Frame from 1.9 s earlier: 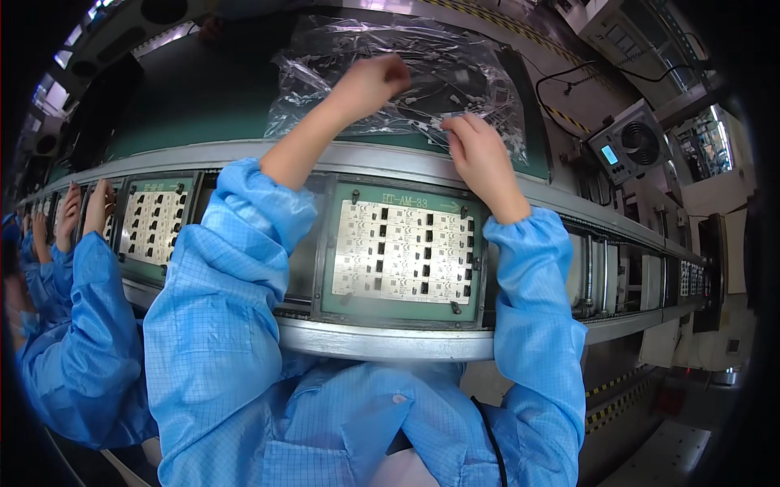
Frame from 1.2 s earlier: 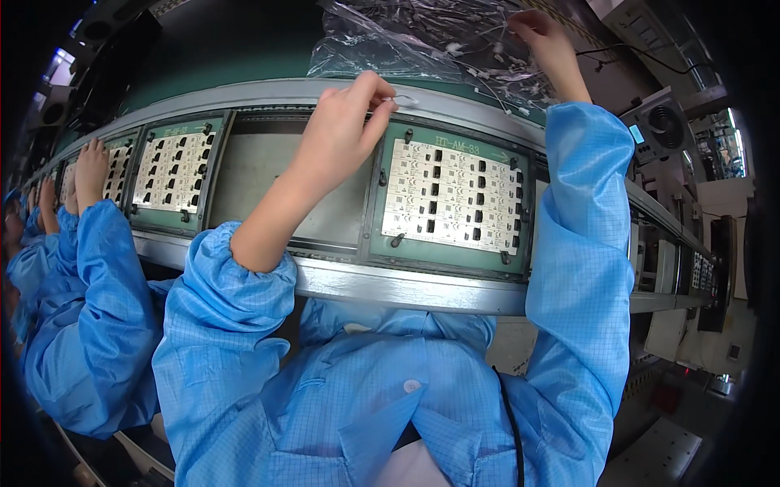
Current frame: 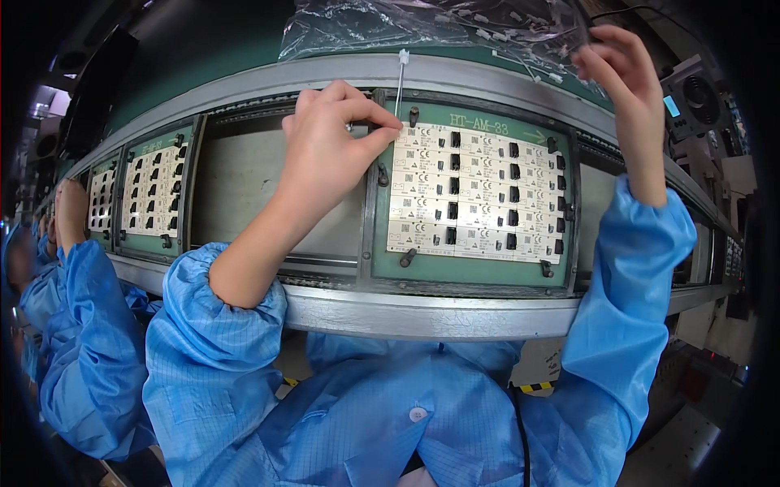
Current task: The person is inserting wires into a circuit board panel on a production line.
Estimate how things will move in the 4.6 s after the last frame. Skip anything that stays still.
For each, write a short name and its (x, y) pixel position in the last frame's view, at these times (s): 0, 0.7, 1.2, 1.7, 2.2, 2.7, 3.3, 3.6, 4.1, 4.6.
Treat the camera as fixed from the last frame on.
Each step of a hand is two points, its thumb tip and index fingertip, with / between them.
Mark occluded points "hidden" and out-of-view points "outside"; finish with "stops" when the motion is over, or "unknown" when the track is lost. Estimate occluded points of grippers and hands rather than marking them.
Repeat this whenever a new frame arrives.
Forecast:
white wire with connectors: (400, 88) (400, 91) (402, 94) (407, 97) stops
white wire with connectors: (573, 43) (591, 82) (595, 85) (592, 90) (547, 93) (467, 99) (475, 104) stops
white wire with connectors: hidden hidden hidden hidden (506, 15) (463, 18) (355, 47) (413, 106) (432, 121) (430, 124)
white wire with connectors: hidden hidden hidden hidden hidden hidden hidden hidden (564, 63) (594, 95)
left hand: (388, 135)/(389, 129) (387, 136)/(389, 127) (388, 146)/(390, 134) (501, 70)/(506, 59) outside/(500, 1) (373, 31)/(391, 8) (354, 75)/(355, 62) (397, 127)/(400, 127) (395, 157)/(394, 153) (394, 157)/(395, 151)
right hand: (588, 55)/(585, 35) (605, 111)/(595, 85) (608, 112)/(595, 93) (596, 116)/(587, 108) (556, 112)/(554, 104) (484, 137)/(483, 130) (510, 119)/(495, 107) (492, 41)/(496, 34) (569, 30)/(574, 34) (635, 100)/(625, 87)

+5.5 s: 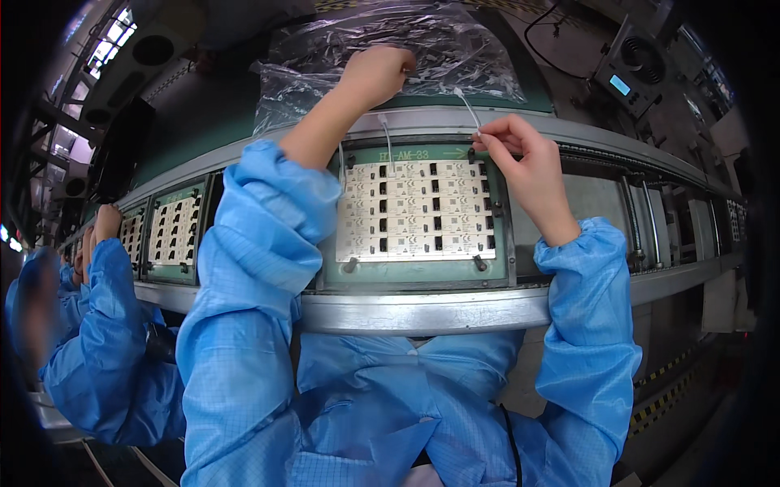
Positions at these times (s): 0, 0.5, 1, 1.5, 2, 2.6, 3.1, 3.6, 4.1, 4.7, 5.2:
white wire with connectors: (470, 112) (472, 119) (441, 135) stops
white wire with connectors: hidden hidden hidden (364, 114) (398, 154) (404, 155) (405, 157) (401, 159) stops
white wire with connectors: hidden hidden hidden hidden hidden hidden hidden hidden (498, 112) (485, 119) (465, 140)
left hand: (403, 73)/(409, 67) (393, 84)/(400, 75) (406, 73)/(407, 66) (358, 94)/(361, 90) (403, 182)/(400, 178) (387, 186)/(387, 184) (382, 188)/(384, 185) (385, 189)/(385, 185) (376, 204)/(391, 195) (350, 57)/(360, 47) (358, 75)/(363, 69)
right hand: (484, 137)/(483, 133) (485, 144)/(482, 138) (463, 166)/(463, 157) (459, 176)/(459, 170) (482, 81)/(485, 74) (506, 63)/(510, 64) (520, 75)/(516, 78) (524, 75)/(521, 82) (537, 103)/(524, 101) (499, 142)/(496, 138) (480, 161)/(479, 159)

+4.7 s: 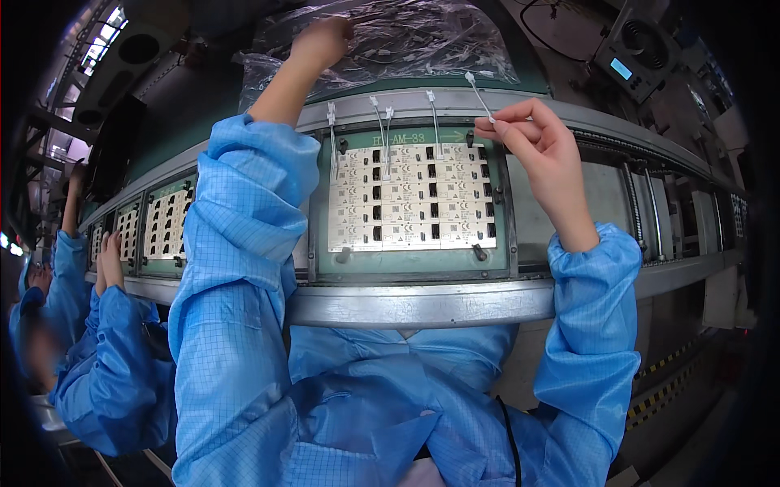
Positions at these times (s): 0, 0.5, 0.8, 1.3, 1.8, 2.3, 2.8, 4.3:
white wire with connectors: (481, 100) (463, 121) (444, 139) (450, 135) (461, 138) stops
white wire with connectors: hidden hidden hidden (308, 83) (269, 155) (294, 158) (294, 162) (344, 159)
left hand: (342, 42)/(352, 31) (350, 60)/(355, 52) (344, 28)/(345, 26) (267, 93)/(270, 91) (251, 192)/(247, 183) (265, 191)/(262, 185) (270, 188)/(267, 182) (338, 205)/(342, 197)
right hand: (496, 125)/(493, 120) (477, 144)/(476, 142) (454, 178)/(455, 172) (462, 179)/(459, 173) (479, 114)/(474, 109) (485, 123)/(478, 120) (484, 125)/(479, 121) (448, 38)/(441, 37)

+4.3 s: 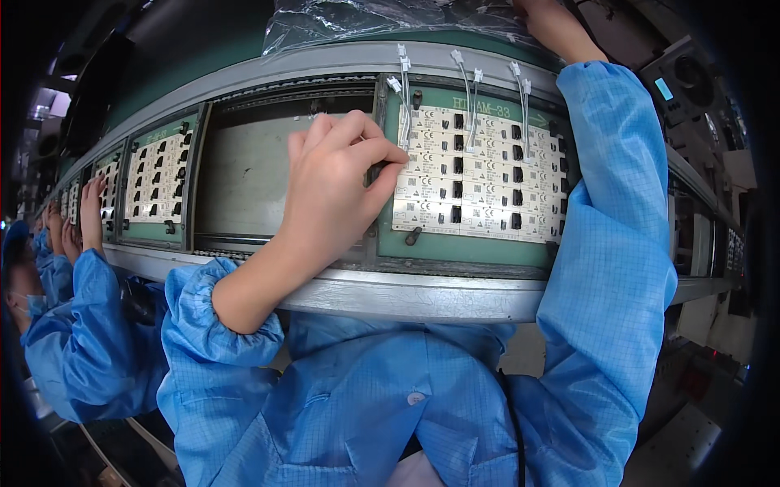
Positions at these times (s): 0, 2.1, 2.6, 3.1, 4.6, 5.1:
white wire with connectors: (403, 116) (400, 120) (410, 120) (424, 107) (433, 124) (413, 131)
left hand: (388, 170)/(396, 161) (398, 155)/(402, 145) (401, 183)/(402, 176) (418, 152)/(423, 145) (415, 156)/(417, 146) (400, 160)/(404, 146)
right hand: (519, 11)/(509, 7) (597, 34)/(595, 26) (595, 77)/(591, 72) (614, 75)/(610, 66) unknown

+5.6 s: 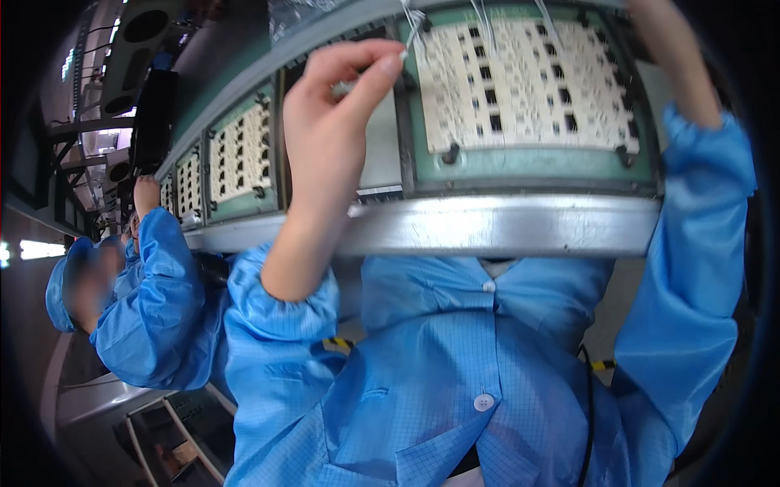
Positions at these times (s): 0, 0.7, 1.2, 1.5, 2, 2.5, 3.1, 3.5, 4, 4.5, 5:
white wire with connectors: (413, 33) (247, 72) (228, 82) (231, 74) (272, 78) (285, 86) (286, 92) (273, 107) (276, 92) (356, 74) (372, 62)
white wire with connectors: hidden (314, 57) (299, 62) (300, 58) (310, 67) (328, 69) (331, 70) (303, 97) (307, 86) (406, 59) (414, 66)
left hand: (381, 69)/(383, 56) (299, 146)/(273, 122) (290, 150)/(262, 129) (288, 140)/(268, 121) (301, 133)/(276, 120) (319, 137)/(302, 121) (310, 149)/(292, 140) (304, 170)/(285, 166) (303, 157)/(285, 152) (363, 116)/(360, 110) (374, 103)/(370, 103)

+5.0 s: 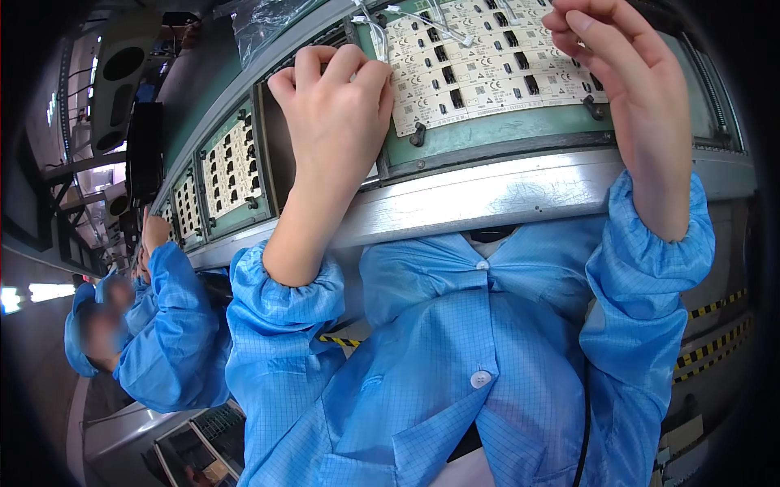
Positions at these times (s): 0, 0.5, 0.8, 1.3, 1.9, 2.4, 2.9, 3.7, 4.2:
white wire with connectors: (378, 37) (382, 37) (385, 43) (358, 30) (349, 23) stops
white wire with connectors: (425, 27) (448, 30) (453, 35) outside outside outside outside outside (514, 4)
left hand: (385, 81)/(381, 80) (380, 83)/(379, 78) (383, 85)/(384, 78) (393, 113)/(397, 85) outside outside outside outside (466, 39)/(464, 32)

